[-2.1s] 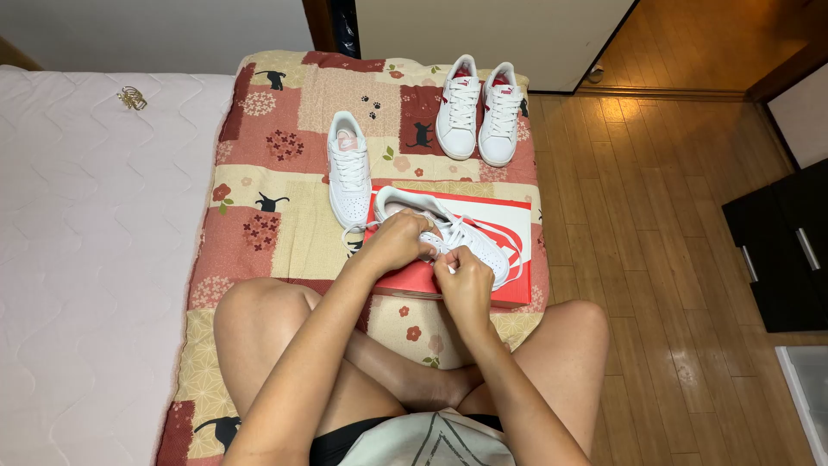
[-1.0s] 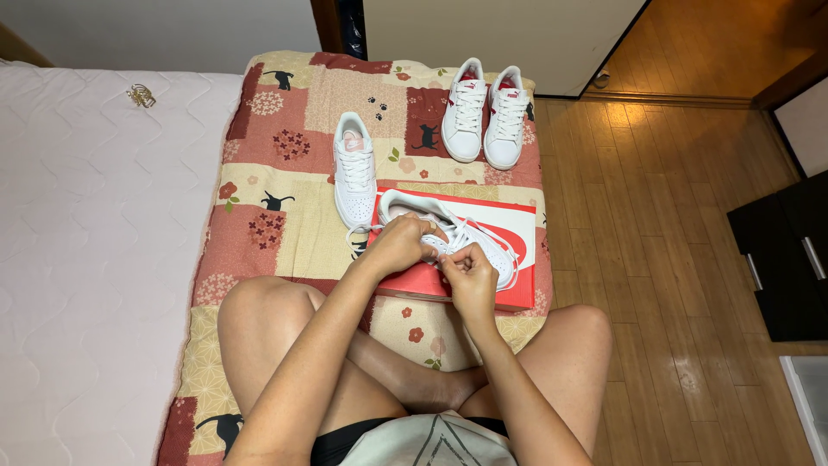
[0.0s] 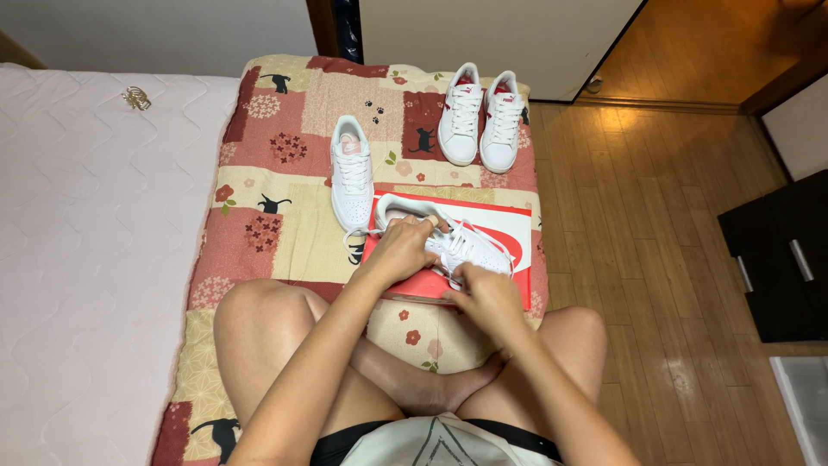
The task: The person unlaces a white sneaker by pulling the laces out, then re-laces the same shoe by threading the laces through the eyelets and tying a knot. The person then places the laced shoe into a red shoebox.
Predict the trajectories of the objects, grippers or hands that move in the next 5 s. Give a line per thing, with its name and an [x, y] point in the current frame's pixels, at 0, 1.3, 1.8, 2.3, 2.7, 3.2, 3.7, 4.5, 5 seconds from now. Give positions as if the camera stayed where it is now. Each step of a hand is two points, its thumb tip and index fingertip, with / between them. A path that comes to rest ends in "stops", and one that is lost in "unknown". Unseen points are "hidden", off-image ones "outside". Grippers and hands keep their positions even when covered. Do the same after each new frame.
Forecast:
white sneaker with pink tongue label: [448, 239] [442, 247] [439, 256] [443, 256] [444, 258] [434, 252] [441, 251] [442, 249] [429, 249]
white shoelace: [455, 259] [441, 257] [551, 173] [459, 214] [462, 215] [450, 227] [453, 228] stops
left hand: [437, 262]/[442, 230] [434, 256]/[427, 223] [427, 271]/[428, 239] [435, 267]/[437, 247] [445, 255]/[436, 235] [436, 244]/[432, 239] [428, 242]/[432, 239] [429, 251]/[436, 256] [428, 249]/[440, 246]
right hand: [447, 292]/[461, 273] [454, 219]/[450, 220] [744, 31]/[737, 35] [450, 259]/[449, 249] [448, 263]/[451, 258] [444, 270]/[448, 263] [435, 266]/[444, 262] [435, 264]/[443, 260] [441, 273]/[441, 264]

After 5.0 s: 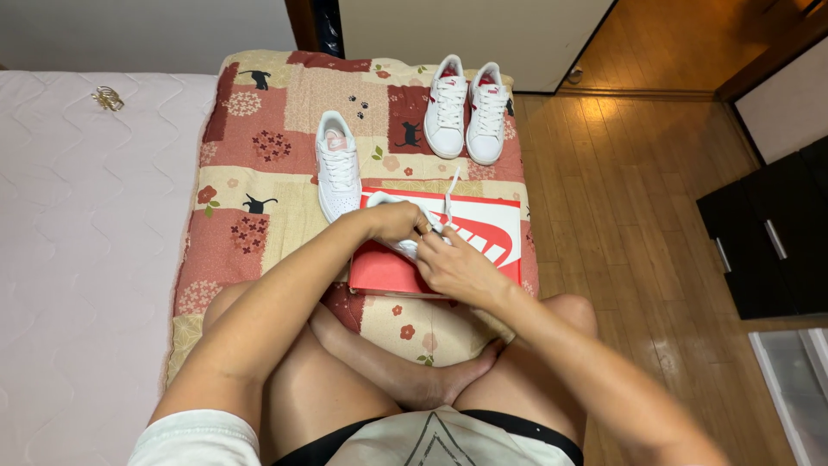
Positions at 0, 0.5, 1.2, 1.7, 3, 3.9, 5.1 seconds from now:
white shoelace: [446, 217] [438, 232] [441, 233] [439, 239] [459, 225] [571, 239] [443, 243]
left hand: [418, 245]/[430, 242] [415, 234]/[428, 234] [420, 234]/[418, 226] [445, 211]/[442, 206] [437, 229]/[439, 192] [429, 232]/[433, 212] [435, 245]/[427, 205]
right hand: [433, 268]/[432, 259] [438, 267]/[448, 251] [428, 275]/[453, 251] [452, 215]/[436, 220] [495, 220]/[483, 217] [742, 200]/[725, 185] [443, 251]/[448, 257]

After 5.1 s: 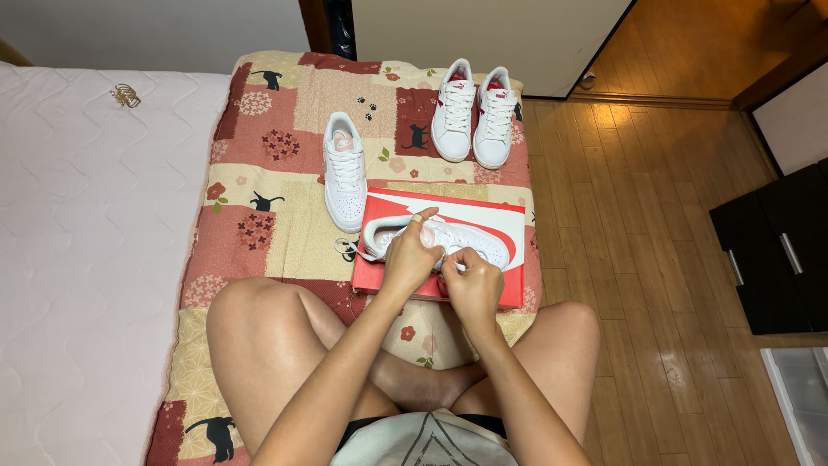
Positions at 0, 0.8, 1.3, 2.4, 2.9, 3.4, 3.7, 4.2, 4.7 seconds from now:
white sneaker with pink tongue label: [437, 241] [439, 241] [441, 243] [439, 262] [424, 267] [423, 269] [425, 268] stops
white shoelace: [448, 249] [446, 254] [444, 260] [494, 206] [531, 210] [450, 260] [445, 259] [440, 259] [441, 264]
left hand: [440, 251]/[433, 211] [444, 257]/[433, 211] [440, 267]/[434, 207] [433, 257]/[428, 209] [415, 259]/[442, 210] [429, 255]/[441, 234] [431, 252]/[439, 235] [432, 252]/[427, 243] [434, 260]/[427, 251]
right hand: [448, 257]/[452, 263] [452, 257]/[454, 260] [451, 254]/[456, 257] [586, 129]/[574, 136] [661, 112]/[662, 113] [480, 256]/[476, 249] [465, 267]/[462, 258] [458, 253]/[460, 250] [447, 252]/[445, 238]

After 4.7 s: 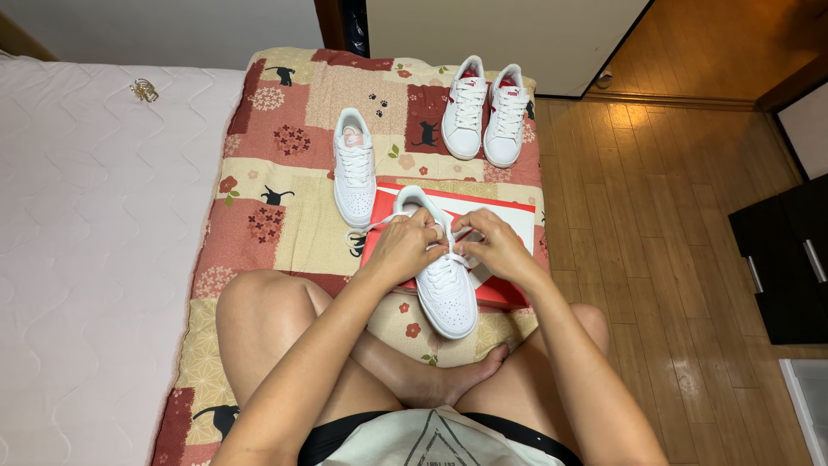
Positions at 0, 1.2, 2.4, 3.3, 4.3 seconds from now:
left hand: [442, 252]/[436, 243] [413, 222]/[408, 216] [434, 240]/[433, 225] [446, 255]/[441, 245] [442, 254]/[445, 247]

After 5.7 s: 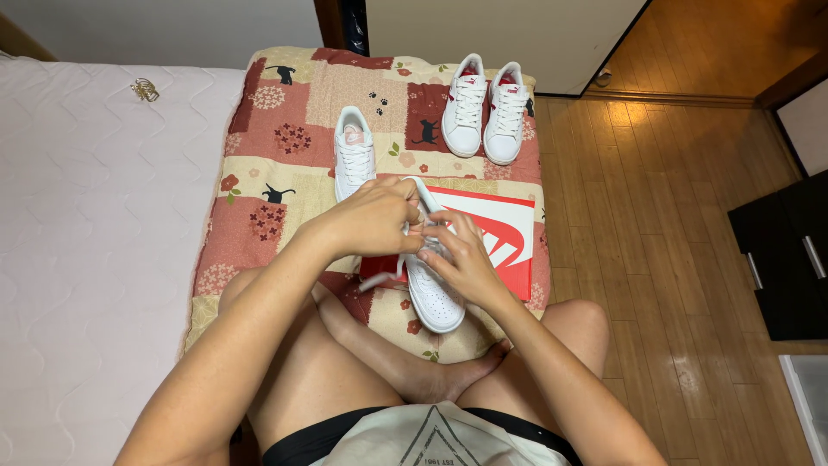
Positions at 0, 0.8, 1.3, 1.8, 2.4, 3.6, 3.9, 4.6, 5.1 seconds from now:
white shoelace: [422, 265] [458, 250] [497, 239] [416, 265] [435, 251] [424, 266] stops
left hand: [415, 248]/[409, 233] [454, 201]/[442, 205] [425, 245]/[429, 235] [421, 248]/[424, 221] [421, 244]/[422, 219] [428, 247]/[424, 222] [426, 242]/[424, 223] [428, 247]/[425, 223] [429, 249]/[422, 228]
right hand: [426, 254]/[430, 238] [467, 199]/[458, 175] [577, 167]/[574, 168] [420, 264]/[425, 258] [459, 257]/[455, 256] [448, 258]/[446, 252] [436, 256]/[432, 247] [446, 258]/[454, 258] [441, 263]/[444, 263]

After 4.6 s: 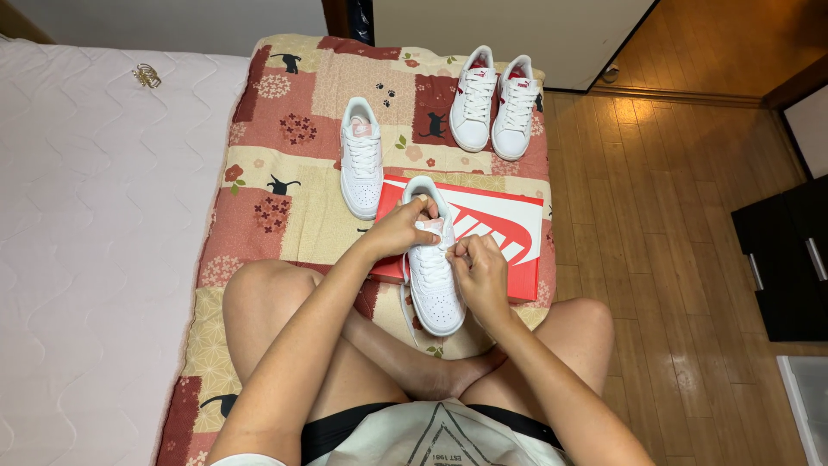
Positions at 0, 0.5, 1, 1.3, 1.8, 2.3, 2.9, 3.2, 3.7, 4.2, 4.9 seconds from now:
white sneaker with pink tongue label: [432, 258] [431, 258] [430, 258] [430, 262] [431, 262] [436, 264] [437, 265] [437, 268] [435, 259] [434, 242] [432, 235]
white shoelace: [433, 261] [433, 262] [432, 264] [431, 267] [433, 266] [434, 270] [432, 272] [435, 275] [425, 254] [440, 237] [405, 261]
left hand: [437, 242]/[434, 218] [438, 244]/[431, 223] [439, 244]/[433, 223] [422, 256]/[439, 220] [429, 256]/[437, 220] [434, 255]/[440, 223] [434, 243]/[436, 223] [437, 224]/[441, 240] [436, 240]/[441, 222] [436, 220]/[429, 196] [440, 225]/[432, 196]
right hand: [455, 253]/[463, 254] [451, 258]/[454, 259] [447, 254]/[456, 249] [444, 253]/[459, 248] [450, 258]/[458, 255] [445, 265]/[450, 259] [451, 265]/[441, 253] [427, 257]/[431, 248] [441, 234]/[437, 208] [492, 230]/[498, 211] [421, 264]/[421, 254]

